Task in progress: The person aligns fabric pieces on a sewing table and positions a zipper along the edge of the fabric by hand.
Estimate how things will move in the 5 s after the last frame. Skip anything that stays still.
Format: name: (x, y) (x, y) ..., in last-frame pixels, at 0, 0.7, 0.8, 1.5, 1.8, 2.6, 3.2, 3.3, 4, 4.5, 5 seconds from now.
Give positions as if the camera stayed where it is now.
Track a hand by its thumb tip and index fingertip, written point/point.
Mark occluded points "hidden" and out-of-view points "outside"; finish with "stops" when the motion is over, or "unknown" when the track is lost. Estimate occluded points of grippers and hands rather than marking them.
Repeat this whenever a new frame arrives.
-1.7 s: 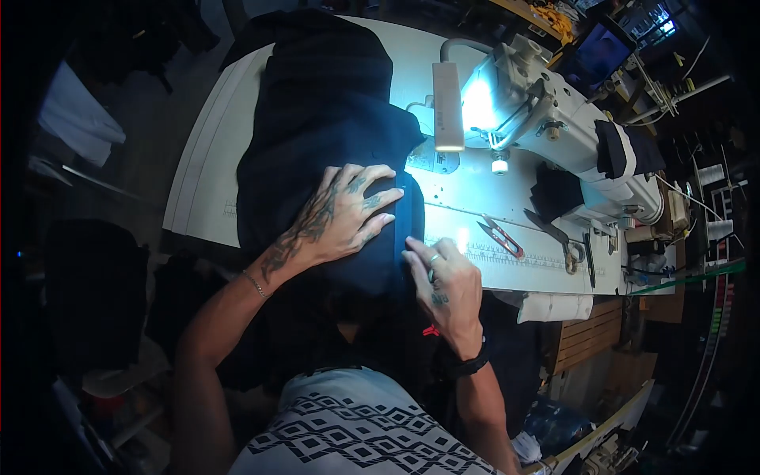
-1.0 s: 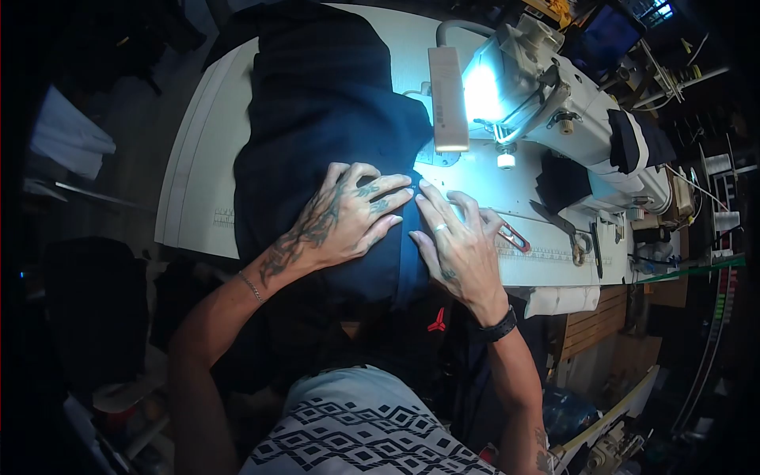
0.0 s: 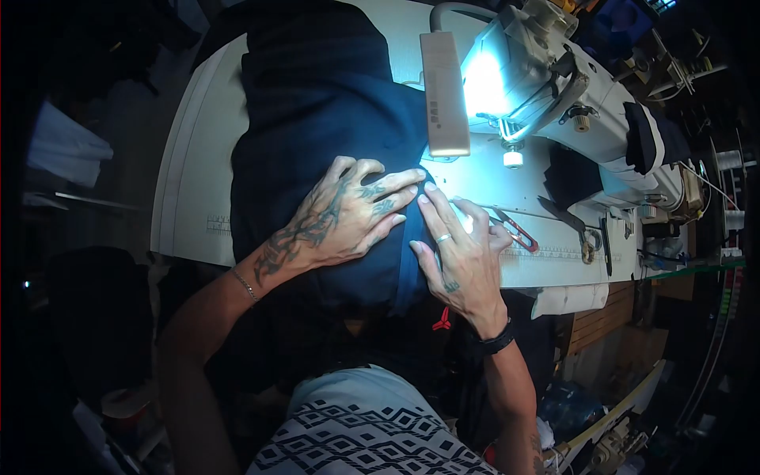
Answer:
large navy fabric panel: (323, 145) (306, 145) (303, 144) (308, 154) (308, 150) (309, 138) (312, 140) (312, 140) (329, 145) (334, 134) (339, 122)
blue zipper: (410, 243) (407, 249) (407, 245) (408, 242) (410, 241) (411, 233) (420, 227) (422, 229) (427, 219) stops
left hand: (396, 223)/(411, 192) (403, 226)/(408, 186) (402, 224)/(408, 184) (403, 208)/(404, 166) (408, 206)/(406, 165) (407, 200)/(400, 160) (408, 216)/(412, 175) (403, 238)/(407, 207) (380, 275)/(399, 267) (408, 215)/(420, 200) (416, 238)/(416, 211)
right hand: (415, 247)/(424, 201) (414, 238)/(425, 195) (413, 235)/(424, 192) (413, 222)/(421, 176) (418, 221)/(423, 178) (416, 233)/(422, 190) (418, 305)/(416, 274) (420, 304)/(418, 274) (428, 296)/(423, 268) stops

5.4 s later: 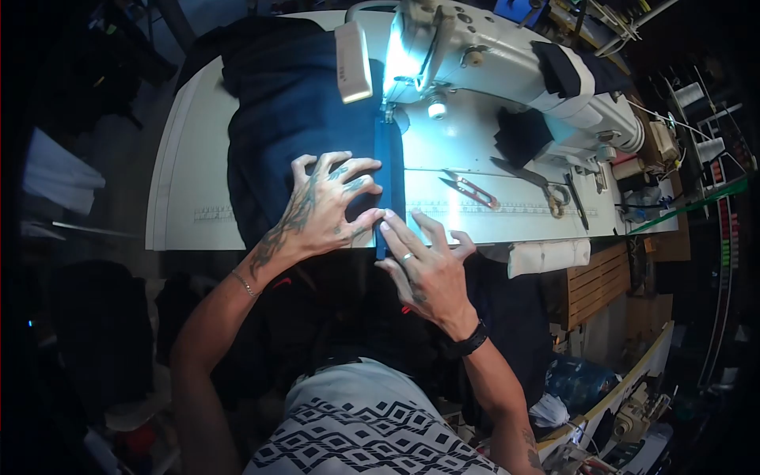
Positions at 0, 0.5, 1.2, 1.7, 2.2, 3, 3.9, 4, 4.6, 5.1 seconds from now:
large navy fabric panel: (294, 119) (295, 120) (298, 120) (301, 126) (301, 129) (302, 131) (299, 89) (300, 78) (302, 55) (301, 58)
blue zipper: (385, 184) (385, 184) (386, 184) (385, 187) (387, 187) (384, 184) (385, 164) (385, 171) (385, 122) (395, 133)
left hand: (377, 216)/(371, 195) (377, 221)/(370, 196) (362, 196)/(370, 186) (380, 219)/(370, 190) (380, 220)/(370, 188) (376, 222)/(368, 190) (378, 163)/(365, 136) (378, 156)/(363, 129) (381, 120)/(373, 86) (383, 116)/(362, 95)
right hand: (385, 263)/(386, 227) (398, 261)/(400, 240) (392, 259)/(393, 229) (393, 260)/(392, 229) (391, 265)/(393, 231) (381, 277)/(393, 237) (380, 208)/(394, 173) (380, 197)/(394, 164) (380, 160)/(396, 134) (639, 153)/(641, 139)

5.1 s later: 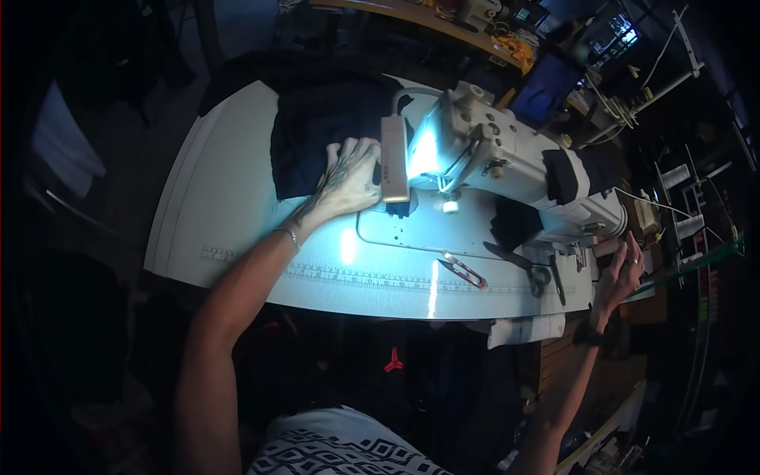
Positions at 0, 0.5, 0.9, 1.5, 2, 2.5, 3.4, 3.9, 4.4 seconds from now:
large navy fabric panel: (327, 116) (324, 120) (304, 104) (281, 137) (270, 174) (278, 194) (283, 191) (284, 197) (290, 204)
blue zipper: (401, 207) (397, 196) (360, 135) (346, 180) (345, 238) (348, 279) (361, 277) (360, 283) (360, 295)
red thread snips: (464, 271) (464, 271) (464, 271) (386, 230) (423, 240) (453, 268) (410, 220) (413, 253) (466, 270)
left hand: (394, 190)/(378, 165) (396, 189)/(381, 164) (356, 141)/(350, 141) (337, 192)/(326, 190) (326, 266)/(315, 256) (340, 241)/(329, 241) (378, 228)/(376, 229) (363, 206)/(364, 201) (351, 284)/(364, 262)
right hand: (620, 244)/(625, 230) (626, 198)/(622, 189) (506, 279)/(507, 264) (388, 242)/(391, 216) (424, 246)/(427, 225) (433, 258)/(431, 261) (408, 235)/(404, 228) (396, 246)/(400, 244) (377, 291)/(383, 267)

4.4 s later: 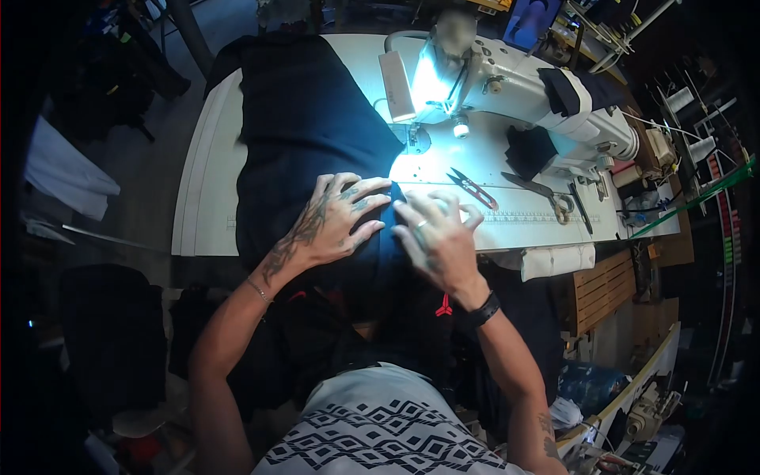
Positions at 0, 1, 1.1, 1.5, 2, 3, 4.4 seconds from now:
large navy fabric panel: (306, 157) (322, 137) (323, 136) (325, 136) (323, 136) (321, 124) (330, 114)
blue zipper: (387, 237) (410, 205) (411, 204) (411, 205) (411, 206) (414, 192) (409, 160)
left hand: (377, 224)/(387, 200) (402, 172)/(399, 143) (405, 169)/(401, 139) (405, 168)/(402, 136) (403, 171)/(397, 147) (403, 168)/(404, 151) (396, 195)/(407, 179)
right hand: (404, 228)/(406, 204) (417, 185)/(415, 161) (418, 182)/(416, 158) (419, 181)/(418, 157) (417, 183)/(417, 159) (419, 182)/(419, 157) (436, 220)/(421, 193)

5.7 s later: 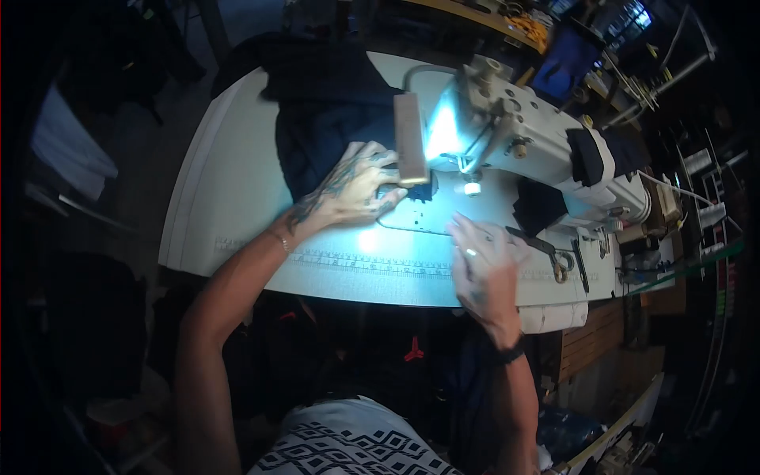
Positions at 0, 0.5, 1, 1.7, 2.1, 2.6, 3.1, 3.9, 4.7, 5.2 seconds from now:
large navy fabric panel: (332, 113) (320, 112) (301, 96) (291, 117) (284, 117) (272, 170) (290, 178) (290, 187) (295, 181) (279, 174)
blue zipper: (420, 188) (420, 152) (371, 121) (360, 158) (361, 158) (352, 253) (359, 266) (366, 275) (367, 273) (371, 235)
red thread snips: (473, 241) (473, 241) (473, 241) (463, 230) (387, 190) (481, 234) (442, 239) (427, 197) (427, 224) (481, 236)
left hand: (402, 191)/(401, 184) (408, 173)/(395, 164) (355, 133)/(353, 131) (344, 171)/(338, 168) (345, 169)/(337, 168) (334, 249)/(325, 241) (357, 243)/(348, 245) (375, 236)/(368, 223) (371, 186)/(372, 179) (318, 203)/(316, 172)
right hand: (464, 255)/(456, 224) (654, 229)/(654, 213) (661, 206)/(654, 198) (462, 235)/(464, 225) (387, 203)/(389, 182) (473, 239)/(483, 222) (424, 238)/(432, 233) (396, 202)/(397, 218) (398, 220)/(405, 212) (380, 261)/(400, 245)

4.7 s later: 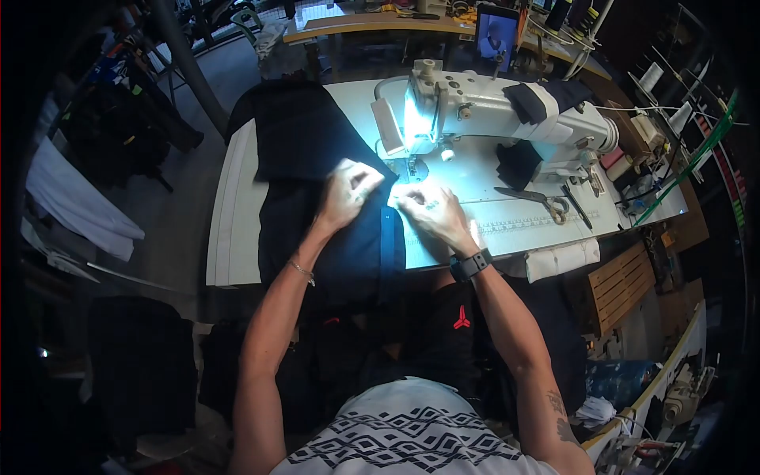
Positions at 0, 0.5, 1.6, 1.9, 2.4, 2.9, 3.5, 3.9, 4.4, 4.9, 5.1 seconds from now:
large navy fabric panel: (315, 190) (300, 191) (322, 189) (319, 189) (316, 189) (313, 181) (313, 181) (313, 181) (306, 190) (295, 191) (296, 189)
blue zipper: (388, 252) (384, 222) (389, 250) (392, 246) (387, 245) (397, 237) (397, 237) (397, 237) (383, 242) (381, 270) (377, 266)
red thread snips: (427, 202) (475, 200) stops
small dark fabric strip: (570, 94) (570, 94) (570, 94) (570, 94) (570, 94) (566, 96) (564, 90) (578, 95) (608, 190) (404, 213) (402, 238)
left hand: (374, 180)/(374, 175) (336, 206)/(329, 183) (384, 228)/(385, 201) (387, 232)/(382, 203) (381, 229)/(382, 204) unknown
right hand: (402, 201)/(407, 196) (395, 232)/(407, 217) (399, 250)/(398, 233) (402, 252)/(400, 235) (402, 250)/(400, 235) (588, 102)/(586, 111) (561, 88)/(575, 91) (598, 88)/(594, 103) (614, 178)/(618, 159) (395, 256)/(402, 225) (398, 293)/(400, 259)

